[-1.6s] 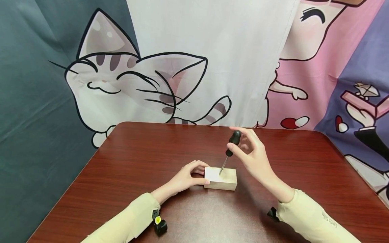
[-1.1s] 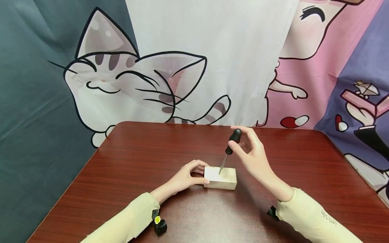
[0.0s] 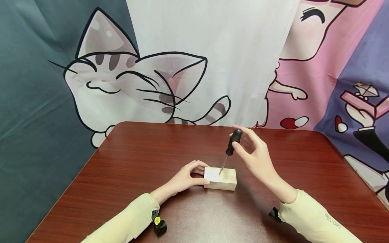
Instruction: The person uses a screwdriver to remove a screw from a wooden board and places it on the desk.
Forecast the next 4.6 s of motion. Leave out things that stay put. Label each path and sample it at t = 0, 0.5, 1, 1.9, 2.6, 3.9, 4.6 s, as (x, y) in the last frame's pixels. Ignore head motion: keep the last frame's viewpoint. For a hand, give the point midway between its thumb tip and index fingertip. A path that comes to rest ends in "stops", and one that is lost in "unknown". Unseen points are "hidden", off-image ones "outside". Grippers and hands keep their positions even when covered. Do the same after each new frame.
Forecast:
black-handled screwdriver: (231, 148) (233, 148) (234, 148) (236, 147) (246, 144) (264, 161) (263, 172)
right hand: (233, 136) (236, 136) (237, 137) (239, 138) (250, 140) (273, 161) (270, 176)

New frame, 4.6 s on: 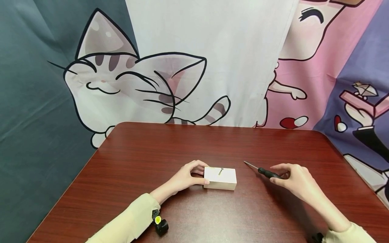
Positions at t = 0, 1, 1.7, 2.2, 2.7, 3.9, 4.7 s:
black-handled screwdriver: (263, 171) (260, 179) stops
small metal screw: (221, 171) (221, 171) (221, 171) (221, 171) (217, 168) hidden (179, 172)
left hand: (209, 176) (211, 172) (221, 173) (223, 171) (218, 169) (188, 172) (179, 174)
right hand: (270, 175) (265, 187) (266, 190) stops

